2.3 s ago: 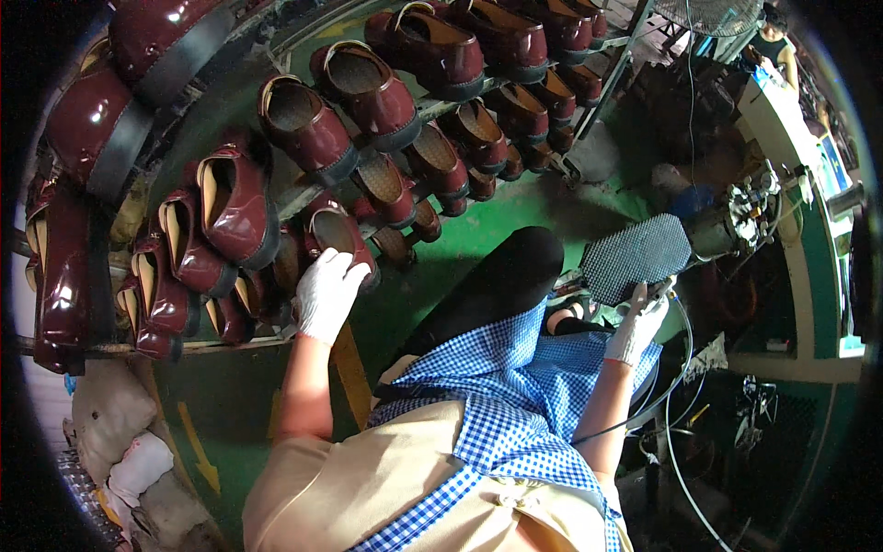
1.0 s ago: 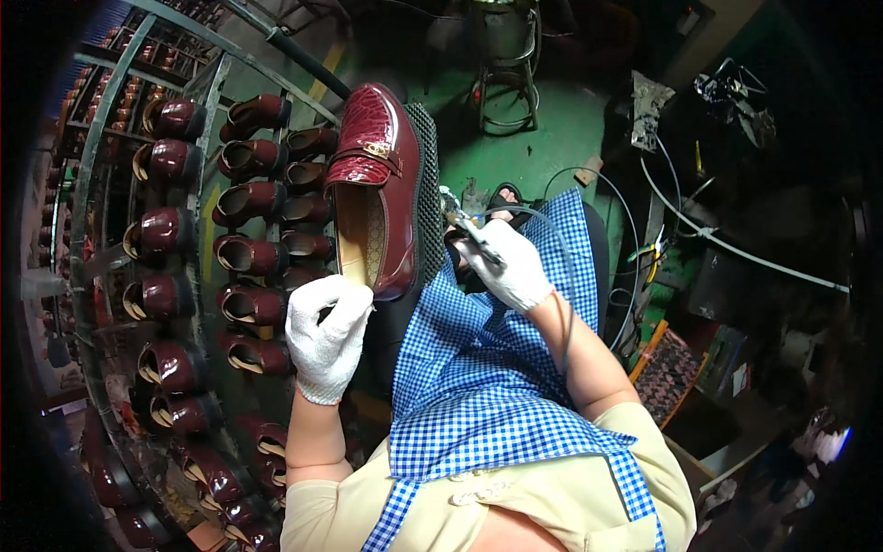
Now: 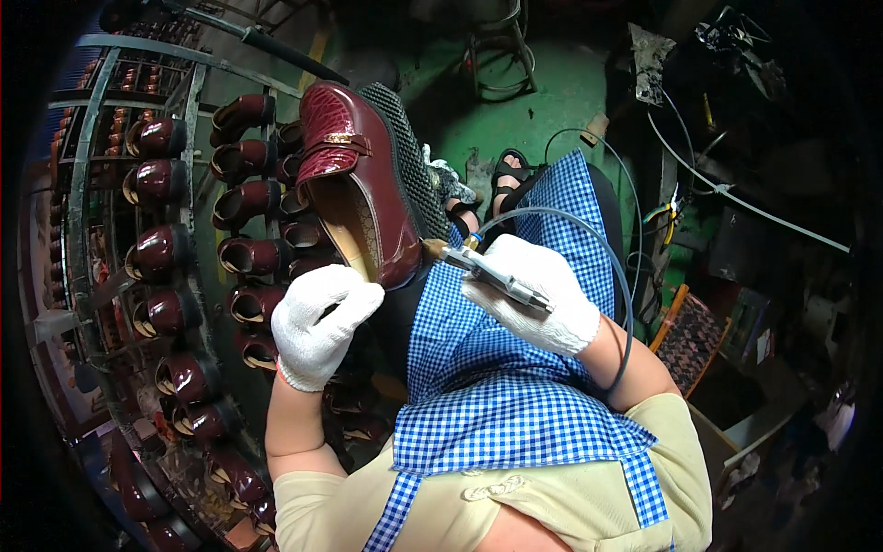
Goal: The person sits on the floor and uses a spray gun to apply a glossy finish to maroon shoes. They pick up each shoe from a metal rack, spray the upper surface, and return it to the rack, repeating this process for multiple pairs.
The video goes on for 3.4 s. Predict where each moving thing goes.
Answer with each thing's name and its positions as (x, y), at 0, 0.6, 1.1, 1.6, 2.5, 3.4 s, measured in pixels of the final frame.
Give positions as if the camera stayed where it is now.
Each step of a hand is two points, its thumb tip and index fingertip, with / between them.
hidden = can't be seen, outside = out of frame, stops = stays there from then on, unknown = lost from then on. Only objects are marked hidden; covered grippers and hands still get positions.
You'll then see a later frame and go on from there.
maroon patent loafer: (356, 186) (367, 166) (410, 119) (378, 167) (372, 181) (382, 161)
metal spray gun with hose: (486, 273) (529, 281) (532, 173) (473, 176) (480, 244) (559, 273)
mesh-topped swivel shoe stand: (406, 166) (410, 152) (421, 143) (430, 136) (417, 143) (389, 129)
left hand: (370, 300)/(378, 290) (405, 271)/(450, 220) (459, 107)/(434, 80) (359, 73)/(349, 51) (348, 288)/(356, 261) (420, 247)/(471, 188)
right hand: (462, 292)/(475, 278) (501, 298)/(517, 288) (502, 182)/(512, 175) (447, 194)/(451, 174) (458, 263)/(470, 247) (536, 293)/(545, 280)

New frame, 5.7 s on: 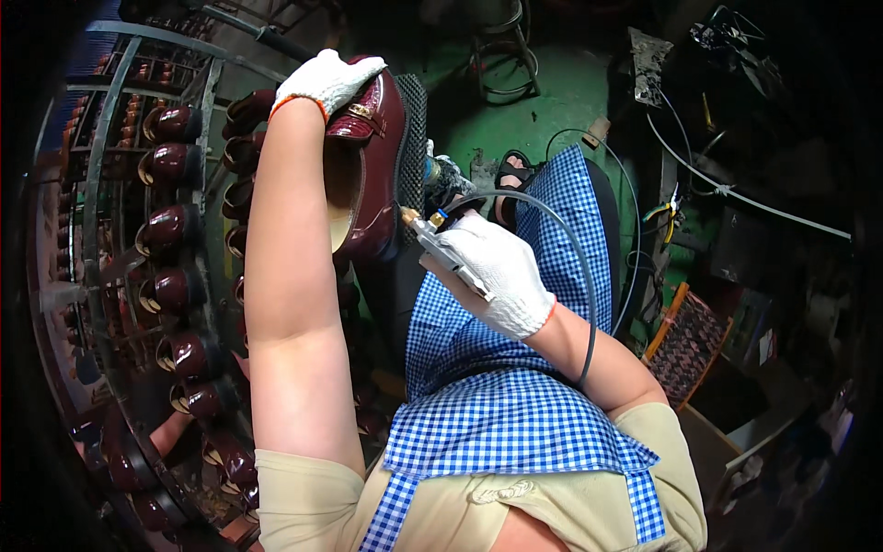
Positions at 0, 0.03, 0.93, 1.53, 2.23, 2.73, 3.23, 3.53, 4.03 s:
maroon patent loafer: (364, 159) (363, 160) (265, 318) (286, 399) (283, 383) stops
maroon patent loafer: hidden hidden (312, 408) (312, 408) (314, 410) (325, 433) (358, 159) (367, 166) (366, 168)
metal spray gun with hose: (446, 251) (448, 251) (473, 141) (461, 127) (460, 139) (466, 141) (462, 166) (463, 190) (498, 203)
left hand: (384, 65)/(327, 67) (378, 67)/(325, 70) (335, 381)/(310, 360) (327, 396)/(326, 401) (337, 412)/(321, 417) (338, 477)/(328, 484) (378, 260)/(358, 255) (372, 282)/(354, 251) (380, 281)/(361, 262)
right hand: (436, 261)/(435, 246) (439, 260)/(437, 242) (455, 152)/(462, 147) (445, 143)/(457, 126) (447, 158)/(454, 120) (453, 165)/(451, 125) (441, 192)/(446, 175) (457, 204)/(465, 191) (478, 215)/(487, 201)

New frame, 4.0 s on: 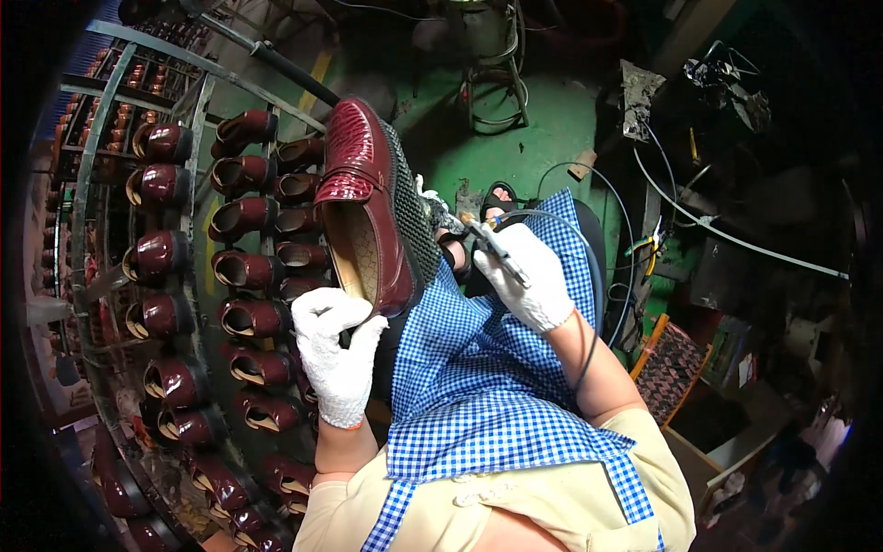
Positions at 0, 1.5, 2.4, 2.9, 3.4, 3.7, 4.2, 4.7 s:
maroon patent loafer: (364, 207) (366, 212) (422, 142) (370, 193) (362, 197) (358, 202) (364, 203) (375, 197)
metal spray gun with hose: (494, 248) (494, 307) (527, 208) (461, 193) (458, 244) (467, 264) (505, 293) (540, 285)
mesh-topped swivel shoe stand: (410, 204) (410, 202) (411, 187) (411, 180) (415, 173) (405, 178) (407, 181) (430, 183)
left hand: (377, 324)/(360, 307) (378, 315)/(392, 301) (446, 143)/(435, 104) (390, 90)/(345, 74) (314, 296)/(305, 257) (337, 313)/(340, 279) (387, 301)/(422, 273) (433, 259)/(462, 202)
right hand: (474, 260)/(484, 246) (469, 328)/(478, 314) (500, 218)/(508, 207) (436, 206)/(443, 189) (438, 255)/(442, 239) (446, 275)/(453, 261) (488, 310)/(496, 298) (517, 298)/(528, 281)

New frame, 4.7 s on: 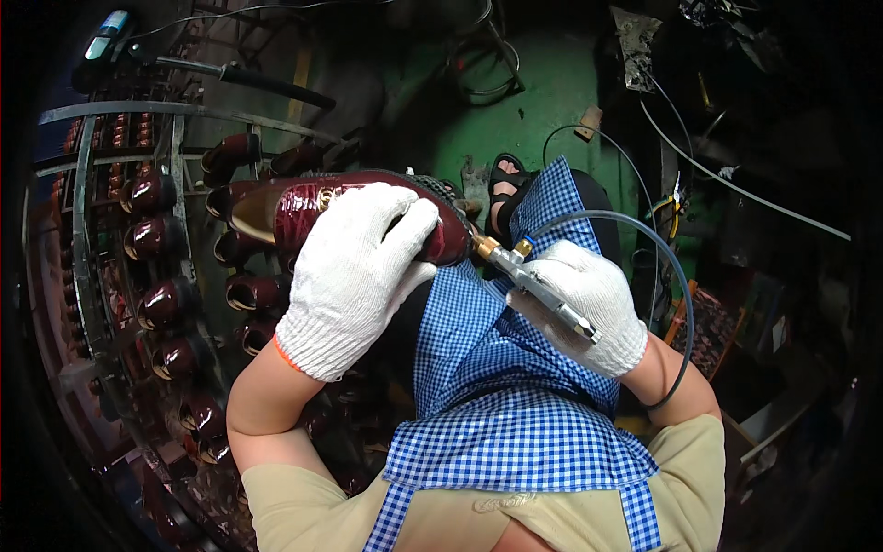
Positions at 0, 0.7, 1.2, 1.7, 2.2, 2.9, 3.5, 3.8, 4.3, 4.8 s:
maroon patent loafer: (345, 217) (330, 219) (335, 228) (334, 226) (321, 236) (325, 461) (308, 455) stops
maroon patent loafer: hidden hidden hidden hidden hidden (340, 462) (340, 462) (348, 464) (296, 435) (304, 247)
metal spray gun with hose: (535, 286) (438, 167) (428, 223) (420, 288) (483, 238) (461, 147) (454, 125) (455, 126) (441, 169) (458, 205)
mesh-topped swivel shoe stand: (407, 184) (382, 243) (385, 222) (383, 200) (369, 211) stops
left hand: (413, 273)/(430, 210) (370, 109)/(329, 109) (356, 105)/(307, 114) (352, 105)/(305, 105) (271, 193)/(264, 169) (383, 493)/(362, 489) (343, 430)/(325, 438) (363, 455)/(365, 462) (353, 469)/(338, 469) (369, 318)/(352, 311)
right hand: (511, 303)/(521, 283) (414, 186)/(430, 178) (412, 236)/(408, 220) (407, 303)/(410, 286) (462, 258)/(473, 226) (438, 160)/(446, 122) (435, 149)/(446, 104) (436, 144)/(447, 103) (423, 181)/(422, 152) (444, 228)/(447, 202)

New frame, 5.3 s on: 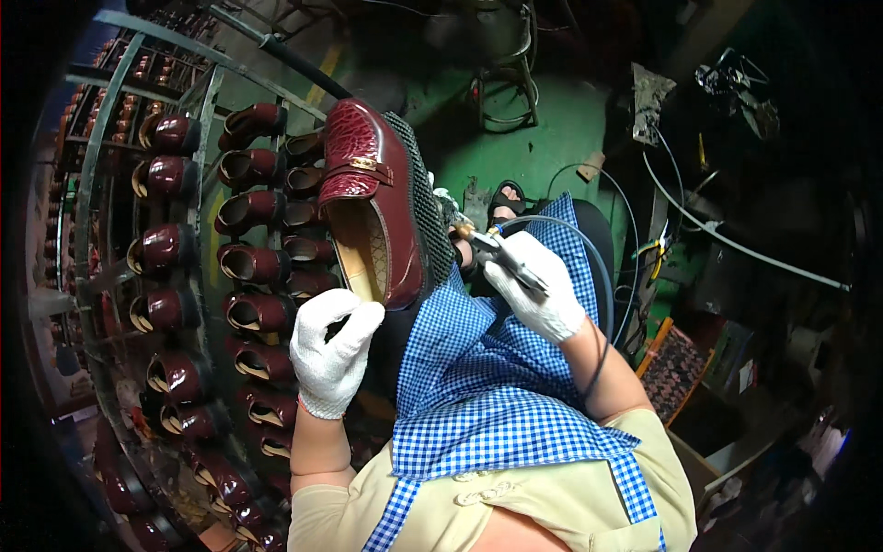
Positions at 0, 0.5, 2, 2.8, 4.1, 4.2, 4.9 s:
maroon patent loafer: (370, 203) (372, 204) (412, 184) (381, 206) (442, 151) (435, 149) (382, 189)
metal spray gun with hose: (502, 259) (488, 285) (493, 184) (475, 272) (547, 202) (540, 193) (483, 191)
mesh-topped swivel shoe stand: (421, 196) (419, 189) (430, 192) (419, 173) hidden hidden (403, 243)
left hand: (363, 318)/(372, 308) (361, 329)/(362, 314) (419, 109)/(393, 63) (348, 315)/(353, 283) (474, 168)/(460, 122) (471, 159)/(454, 116) (438, 94)/(383, 87)
right hand: (480, 271)/(485, 256) (462, 303)/(470, 285) (466, 192)/(477, 187) (454, 288)/(466, 275) (524, 212)/(536, 199) (518, 202)/(530, 191) (460, 200)/(473, 191)

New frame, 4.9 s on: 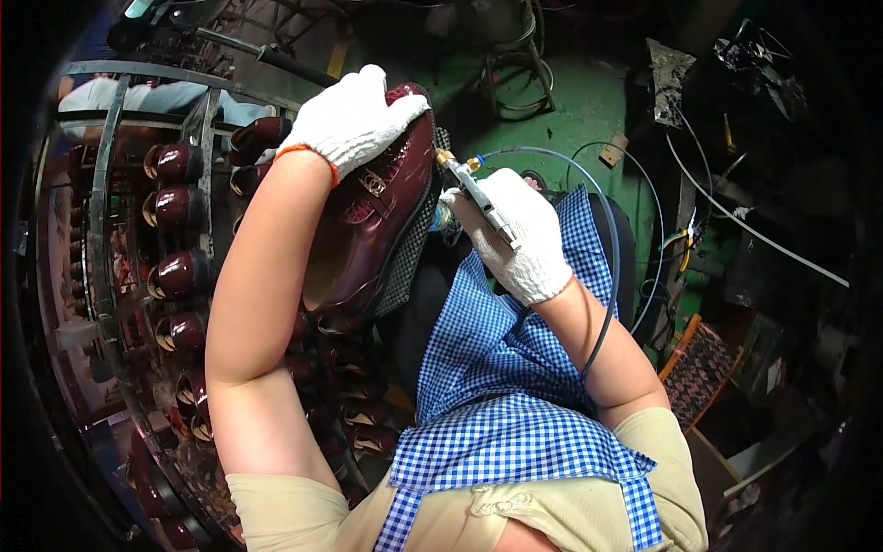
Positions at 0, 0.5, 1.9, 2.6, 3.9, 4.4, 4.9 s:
maroon patent loafer: (370, 207) (368, 201) (323, 352) (330, 449) hidden hidden hidden
maroon patent loafer: hidden hidden hidden (340, 478) (287, 283) (370, 213) (370, 211)
metal spray gun with hose: (477, 197) (454, 255) (489, 170) (471, 135) (451, 186) (478, 215) (498, 283)
mesh-topped swivel shoe stand: (410, 248) (415, 220) (388, 207) stops
left hand: (422, 99)/(369, 96) (402, 93)/(346, 87) (357, 422)/(331, 414) (342, 445)/(340, 448) (330, 352)/(319, 354) (396, 320)/(380, 301) (365, 333)/(363, 326)
right hand: (453, 209)/(467, 199) (436, 267)/(435, 243) (468, 181)/(473, 180) (456, 149)/(461, 112) (442, 211)/(450, 187) (475, 235)/(474, 210) (477, 297)/(485, 279)

